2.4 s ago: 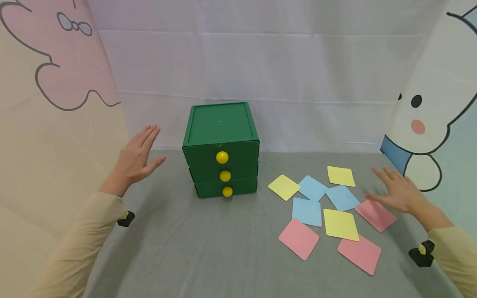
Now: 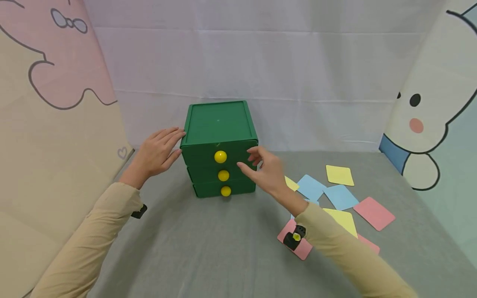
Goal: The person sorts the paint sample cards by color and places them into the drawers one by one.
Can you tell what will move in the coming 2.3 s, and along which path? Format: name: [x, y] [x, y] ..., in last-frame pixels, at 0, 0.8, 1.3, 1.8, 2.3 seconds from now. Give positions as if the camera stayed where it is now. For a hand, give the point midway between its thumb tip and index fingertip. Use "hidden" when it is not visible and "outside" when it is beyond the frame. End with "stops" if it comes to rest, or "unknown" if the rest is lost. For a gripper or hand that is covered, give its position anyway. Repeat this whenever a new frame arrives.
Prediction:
right hand: [242, 159] [219, 159] [219, 157] [219, 158] [220, 164]

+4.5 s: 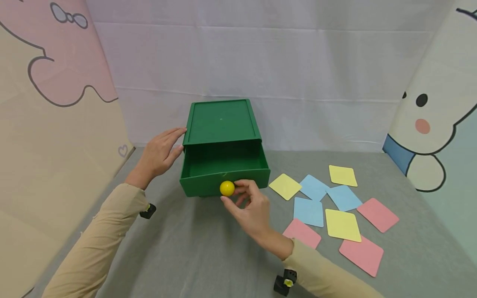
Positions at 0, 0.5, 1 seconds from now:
right hand: [227, 192] [270, 202] [309, 199]

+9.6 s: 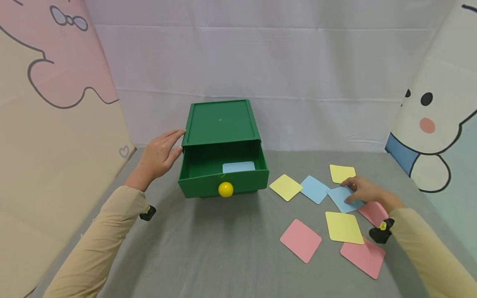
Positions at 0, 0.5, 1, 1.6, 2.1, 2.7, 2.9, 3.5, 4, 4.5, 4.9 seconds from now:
light blue paint sample card: [345, 199] [346, 201] [349, 200] [353, 182] [340, 163] [307, 137] [290, 138] [243, 148] [226, 162] [225, 165] [224, 170]
right hand: [341, 194] [345, 197] [352, 190] [359, 170] [348, 148] [319, 122] [301, 122] [252, 131] [236, 152] [236, 157] [236, 158]

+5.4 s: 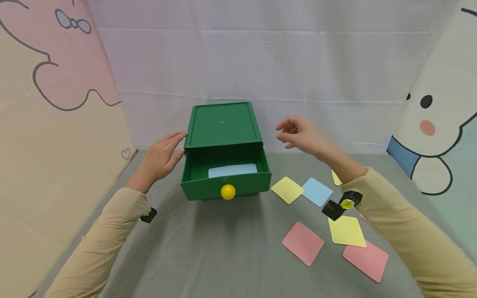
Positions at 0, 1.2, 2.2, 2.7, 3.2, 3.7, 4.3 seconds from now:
light blue paint sample card: [317, 192] [317, 192] [322, 189] [325, 171] [304, 145] [264, 131] [215, 157]
right hand: [276, 136] [321, 190] [332, 183] [335, 163] [316, 135] [275, 119] [223, 143]

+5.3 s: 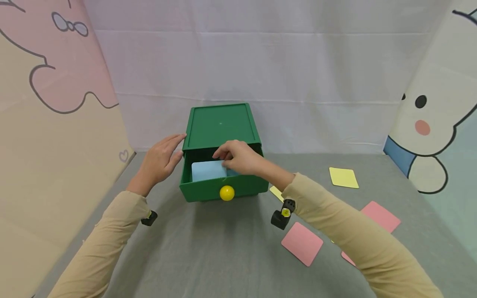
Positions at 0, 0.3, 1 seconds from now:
right hand: [217, 162] [217, 159] [240, 147]

